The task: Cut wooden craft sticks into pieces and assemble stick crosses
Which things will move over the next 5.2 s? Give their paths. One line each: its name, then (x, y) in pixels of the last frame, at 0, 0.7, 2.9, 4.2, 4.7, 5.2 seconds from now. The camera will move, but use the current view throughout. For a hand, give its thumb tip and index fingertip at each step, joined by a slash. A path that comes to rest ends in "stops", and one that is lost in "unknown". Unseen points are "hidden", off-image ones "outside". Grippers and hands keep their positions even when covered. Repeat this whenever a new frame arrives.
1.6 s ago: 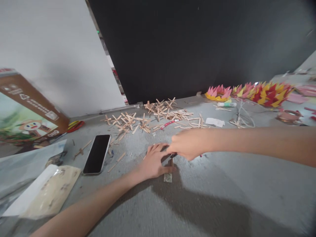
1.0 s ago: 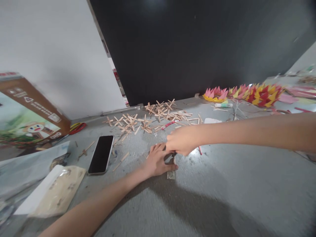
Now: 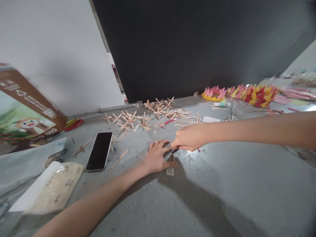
yellow and black utility knife: (175, 149) (178, 152) hidden (192, 148) (184, 154) (181, 155)
wooden craft stick: (172, 157) (173, 158) (180, 153) (174, 156) stops
left hand: (183, 167)/(181, 150) (183, 166)/(181, 152) (179, 165)/(183, 166) (182, 168)/(180, 151) stops

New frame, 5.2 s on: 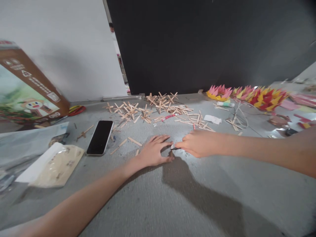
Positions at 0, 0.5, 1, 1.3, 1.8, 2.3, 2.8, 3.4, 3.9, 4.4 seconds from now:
yellow and black utility knife: (178, 148) (175, 147) (174, 147) (175, 147) (181, 137) (184, 135) (182, 137) (181, 143) (179, 145) (178, 146)
wooden craft stick: (172, 151) (172, 151) (171, 151) (171, 151) (171, 143) (172, 142) (172, 142) (162, 130) (160, 132) (160, 133)
left hand: (180, 162)/(179, 145) (180, 162)/(180, 145) (180, 162)/(179, 146) (179, 161)/(179, 146) (167, 139)/(167, 131) (174, 150)/(175, 147) (173, 150)/(172, 150) (166, 139)/(166, 138) (167, 140)/(164, 138) (167, 143)/(166, 137)
right hand: (192, 148)/(186, 149) (189, 147)/(184, 150) (190, 148)/(185, 150) (189, 148)/(185, 151) (187, 139)/(179, 136) (188, 138)/(183, 131) (186, 140)/(181, 133) (186, 147)/(181, 137) (184, 149)/(176, 140) (183, 149)/(175, 142)

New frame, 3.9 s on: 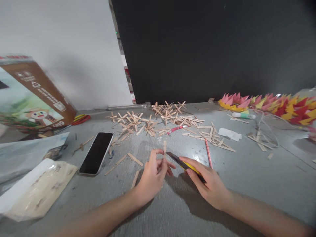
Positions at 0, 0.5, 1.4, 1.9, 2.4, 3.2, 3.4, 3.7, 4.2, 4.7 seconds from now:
yellow and black utility knife: (188, 167) (186, 170) (188, 173) (188, 174) (187, 171) (185, 167) (185, 166) (185, 168) (184, 170) (186, 167)
left hand: (173, 160)/(169, 157) (173, 163)/(171, 155) (173, 164)/(174, 155) (173, 165)/(174, 155) (173, 161)/(173, 154) (173, 157)/(176, 167) (173, 157)/(175, 167) (173, 157)/(175, 166) (174, 158)/(174, 169) (172, 158)/(175, 157)
right hand: (194, 174)/(184, 161) (193, 175)/(183, 164) (193, 180)/(184, 166) (192, 181)/(183, 167) (193, 177)/(184, 164) (192, 172)/(185, 161) (192, 170)/(184, 160) (192, 168)/(184, 160) (192, 169)/(183, 161) (192, 171)/(184, 160)

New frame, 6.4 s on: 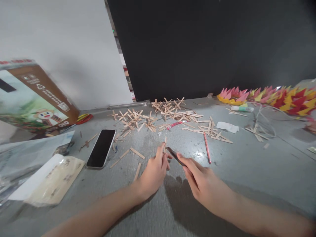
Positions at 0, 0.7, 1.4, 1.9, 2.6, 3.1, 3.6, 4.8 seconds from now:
yellow and black utility knife: (180, 160) (183, 157) (184, 159) (183, 159) (185, 157) (185, 159) (183, 157) (184, 146)
left hand: (172, 157)/(172, 146) (172, 151)/(172, 145) (172, 150)/(173, 144) (172, 150)/(172, 144) (172, 151)/(171, 148) (172, 153)/(171, 147) (172, 151)/(172, 151) (176, 155)/(175, 155)
right hand: (193, 172)/(181, 158) (189, 162)/(182, 154) (189, 157)/(182, 151) (188, 156)/(181, 151) (190, 161)/(183, 154) (188, 163)/(182, 157) (189, 159)/(184, 156) (192, 152)/(187, 144)

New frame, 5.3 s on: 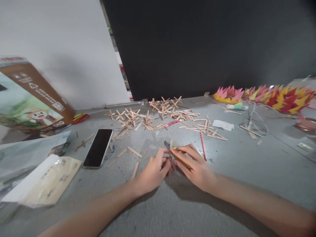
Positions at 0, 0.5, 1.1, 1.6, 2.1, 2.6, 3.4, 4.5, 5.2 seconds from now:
wooden craft stick: (171, 146) (171, 148) (174, 153) (174, 154) (174, 154) (173, 159) (173, 158) (169, 153) (172, 155)
left hand: (176, 161)/(178, 157) (177, 161)/(178, 159) (179, 166)/(180, 165) (178, 166)/(181, 162) (179, 164)/(181, 160) (182, 165)/(182, 156) (181, 168)/(181, 157) (179, 163)/(177, 149) (179, 166)/(182, 152)
right hand: (183, 162)/(175, 151) (182, 160)/(176, 155) (181, 159)/(181, 161) (181, 162)/(180, 162) (182, 161)/(179, 161) (183, 161)/(179, 163) (182, 162)/(182, 166) (180, 162)/(178, 156) (184, 159)/(181, 161)

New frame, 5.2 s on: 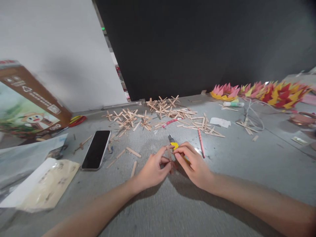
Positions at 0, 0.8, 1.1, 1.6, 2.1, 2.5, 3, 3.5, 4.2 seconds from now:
yellow and black utility knife: (176, 147) (176, 149) (177, 148) (177, 149) (176, 147) (176, 147) (178, 150) (183, 143) (182, 152)
wooden craft stick: (171, 154) (170, 154) (169, 152) (171, 152) (172, 154) (172, 153) (162, 143) (157, 139) (161, 140)
left hand: (178, 165)/(180, 151) (178, 166)/(181, 152) (177, 164)/(180, 151) (178, 163)/(176, 146) (179, 167)/(181, 150) (179, 165)/(179, 149) (173, 153)/(169, 144) (168, 148)/(167, 151) (168, 148)/(167, 153)
right hand: (183, 157)/(180, 159) (179, 161)/(178, 162) (178, 163)/(178, 166) (180, 157)/(177, 154) (181, 156)/(179, 160) (181, 157)/(180, 163) (181, 162)/(178, 153) (191, 152)/(185, 139) (190, 158)/(181, 146)

